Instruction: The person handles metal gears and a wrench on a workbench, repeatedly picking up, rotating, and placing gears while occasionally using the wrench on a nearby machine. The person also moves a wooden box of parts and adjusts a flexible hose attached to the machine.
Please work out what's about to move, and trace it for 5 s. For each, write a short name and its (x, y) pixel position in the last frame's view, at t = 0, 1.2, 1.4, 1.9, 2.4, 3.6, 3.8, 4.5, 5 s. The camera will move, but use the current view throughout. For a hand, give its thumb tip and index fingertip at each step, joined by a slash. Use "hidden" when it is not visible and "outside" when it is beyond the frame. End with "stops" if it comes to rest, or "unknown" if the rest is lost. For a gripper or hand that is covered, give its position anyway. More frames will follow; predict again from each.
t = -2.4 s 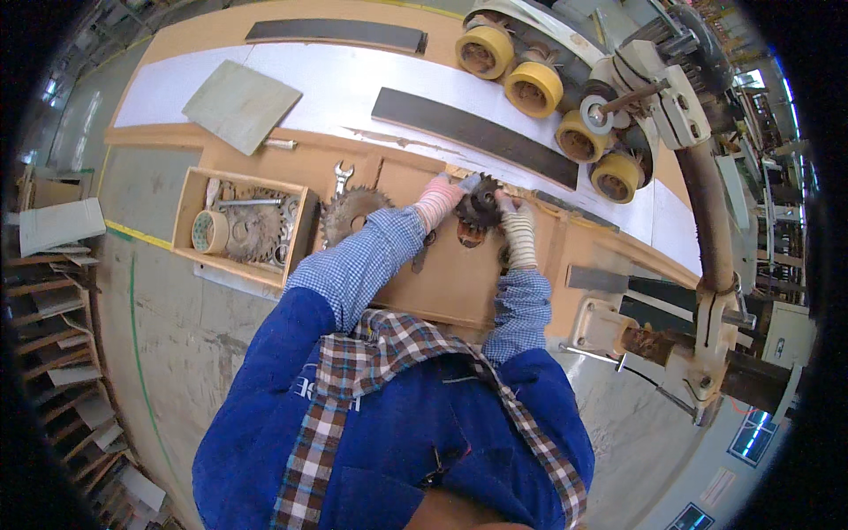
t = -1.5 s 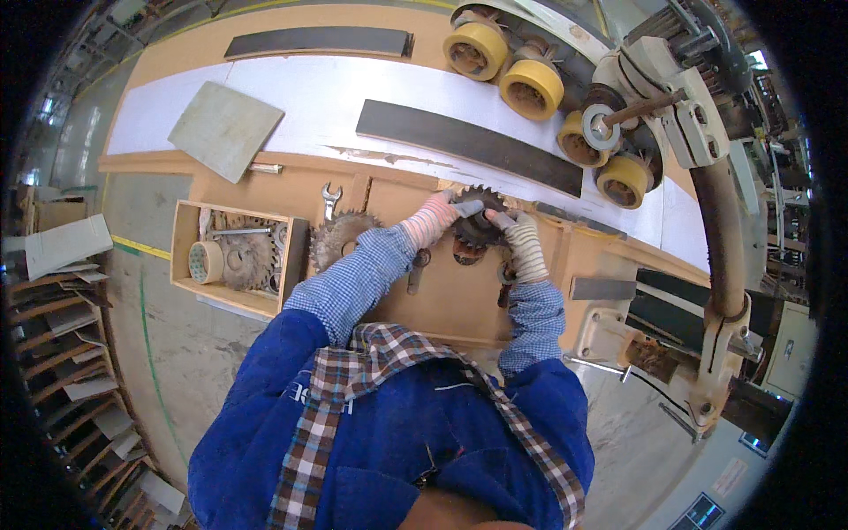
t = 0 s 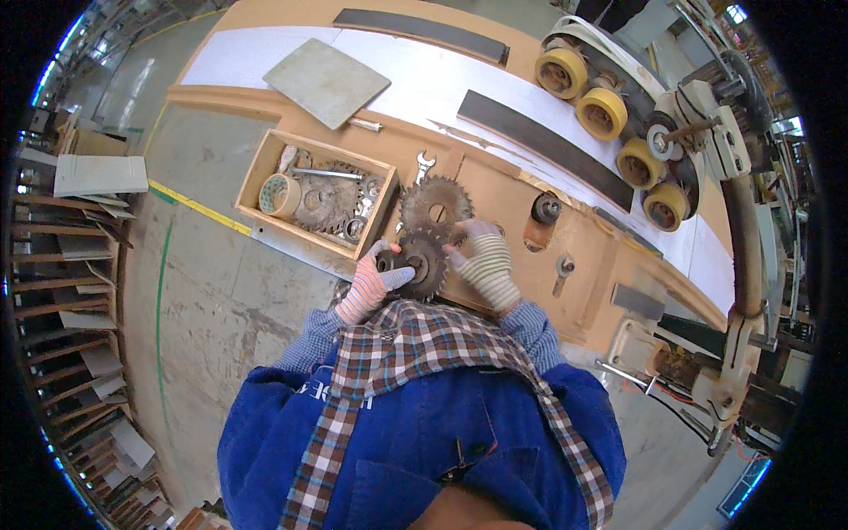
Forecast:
dark toothed saw blade: (416, 264) (433, 268) (438, 268) (440, 269) (435, 268) (447, 256) (463, 250) (433, 209) (435, 208)
silver toothed saw blade: (437, 212) (551, 207) (554, 208) (546, 210) (541, 213) (548, 209) stops
black metal collar nut: (387, 261) (404, 263) (408, 262) (411, 260) (407, 261) (417, 249) (434, 241) (418, 186) (429, 186)
left hand: (412, 272)/(401, 253) (427, 275)/(412, 251) (431, 275)/(416, 250) (432, 273)/(418, 251) (429, 276)/(415, 251) (440, 262)/(423, 239) (458, 260)/(440, 234) (432, 208)/(423, 178) (434, 200)/(432, 168)
right hand: (452, 248)/(451, 229) (521, 235)/(542, 210) (532, 230)/(548, 211) (529, 231)/(539, 216) (561, 195)/(568, 198) (521, 206)/(536, 195) (475, 250)/(473, 235) (471, 280)/(470, 274) outside

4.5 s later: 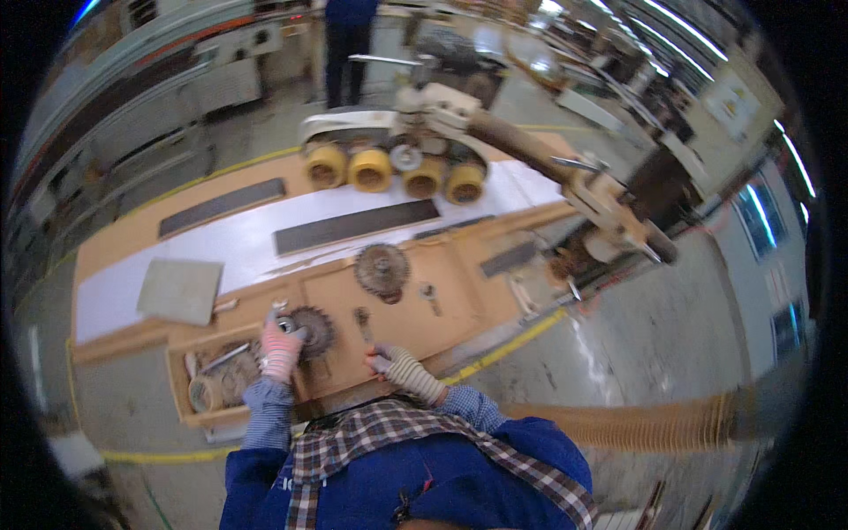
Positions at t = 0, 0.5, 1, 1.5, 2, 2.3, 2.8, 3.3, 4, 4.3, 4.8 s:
left hand: (305, 332)/(285, 317) (306, 328)/(288, 306) (305, 328)/(283, 299) (302, 330)/(277, 301) (303, 339)/(279, 316) (311, 334)/(285, 314) (310, 313)/(287, 300) (402, 150)/(393, 139) (400, 163)/(402, 166) stops
right hand: (368, 357)/(367, 354) (684, 455)/(692, 443) (711, 477)/(719, 489) (664, 319)/(696, 327) (588, 270)/(618, 259) (519, 246)/(532, 229) (418, 169)/(417, 171) (435, 157)/(429, 157) (417, 168)/(413, 165) (417, 165)/(412, 164) (419, 161)/(412, 167)

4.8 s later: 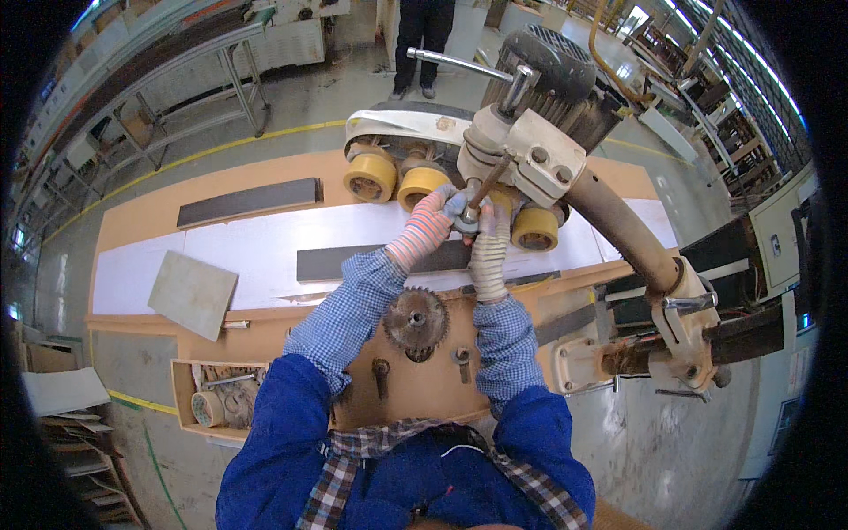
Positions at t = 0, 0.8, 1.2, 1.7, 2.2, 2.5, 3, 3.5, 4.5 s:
gray metal spacer rings: (466, 217) (465, 213) (464, 209) (463, 208) (469, 210) (469, 211) (477, 198) (488, 176) (479, 195)
left hand: (465, 200)/(466, 201) (462, 194)/(462, 190) (463, 199)/(458, 193) (466, 201)/(463, 199) (451, 209)/(444, 206) (454, 209)/(454, 209) (464, 196)/(468, 201) (464, 170)/(470, 178) (465, 193)/(459, 189)
right hand: (488, 209)/(478, 209) (490, 205)/(483, 205) (489, 205)/(482, 199) (489, 206)/(479, 202) (484, 220)/(484, 221) (484, 215)/(478, 221) (497, 205)/(488, 213) (474, 206)/(471, 188) (471, 216)/(469, 213)

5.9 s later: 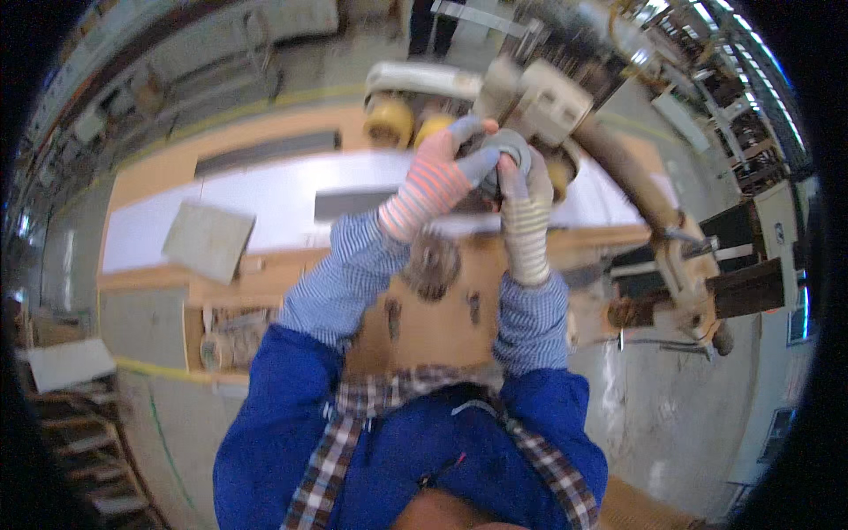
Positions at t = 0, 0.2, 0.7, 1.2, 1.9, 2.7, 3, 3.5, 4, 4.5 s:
gray metal spacer rings: (505, 159) (447, 231) (436, 248) (434, 255) (433, 255) (436, 255) (441, 252) stops
left hand: (495, 152)/(493, 131) (449, 234)/(446, 211) (435, 251)/(423, 237) (426, 249)/(419, 244) (428, 251)/(420, 243) (432, 259)/(433, 253) (439, 269)/(440, 257) (445, 271)/(446, 254) (453, 287)/(444, 254) (447, 268)/(451, 250)
right hand: (507, 164)/(505, 155) (452, 229)/(454, 219) (439, 250)/(448, 244) (443, 250)/(448, 245) (442, 246)/(448, 243) (442, 248)/(446, 241) (444, 248)/(446, 242) (449, 245)/(447, 241) (446, 243)/(451, 237) (455, 255)/(456, 247)

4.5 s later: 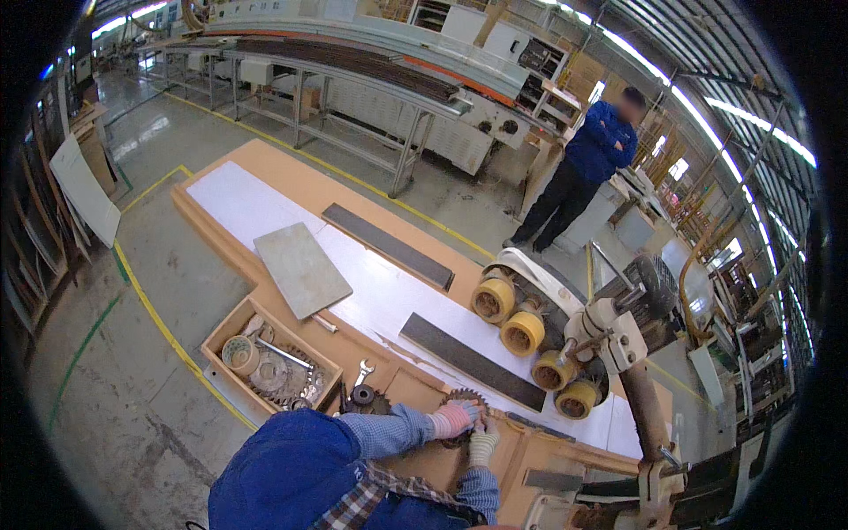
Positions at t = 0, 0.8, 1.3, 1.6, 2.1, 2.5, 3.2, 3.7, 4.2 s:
left hand: (466, 428)/(477, 416) (467, 424)/(470, 408) (458, 417)/(461, 403) (438, 412)/(437, 396) (396, 455)/(397, 444) (378, 455)/(379, 445) (403, 447)/(399, 437) (470, 423)/(468, 412) (475, 426)/(480, 404)
right hand: (478, 421)/(481, 416) (475, 411)/(478, 410) (464, 425)/(477, 411) (456, 421)/(474, 406) (459, 418)/(471, 403) (463, 414)/(476, 400) (476, 427)/(484, 418) (482, 421)/(486, 416) (482, 421)/(493, 412)

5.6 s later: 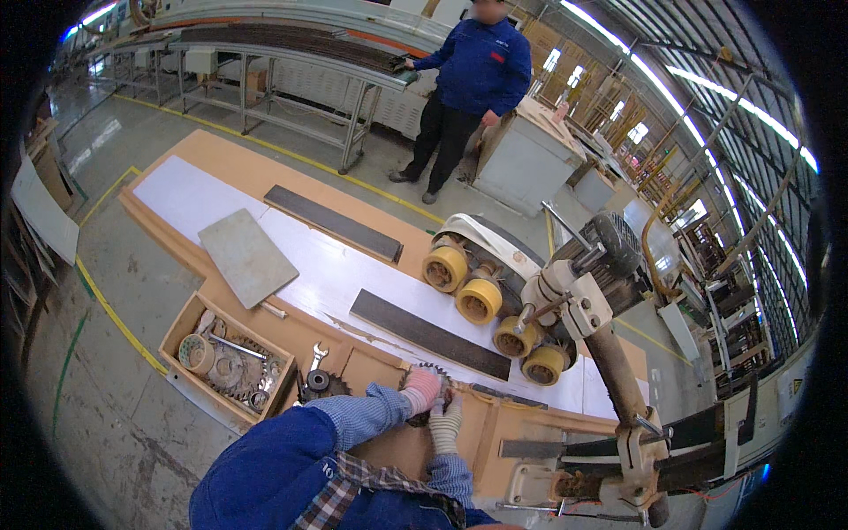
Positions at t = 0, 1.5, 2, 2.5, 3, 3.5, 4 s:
black metal collar nut: (318, 382) (318, 382) (318, 382) (318, 382) (328, 380) (342, 395) (336, 393)
left hand: (431, 399)/(428, 390) (348, 436)/(346, 418) (337, 444)/(335, 432) (323, 423)/(318, 409) (329, 422)/(326, 412) outside outside
right hand: (436, 404)/(448, 388) (429, 395)/(441, 378) (423, 394)/(432, 378) (328, 405)/(348, 376) (326, 390)/(334, 367) (337, 402)/(345, 383) (329, 399)/(340, 380)

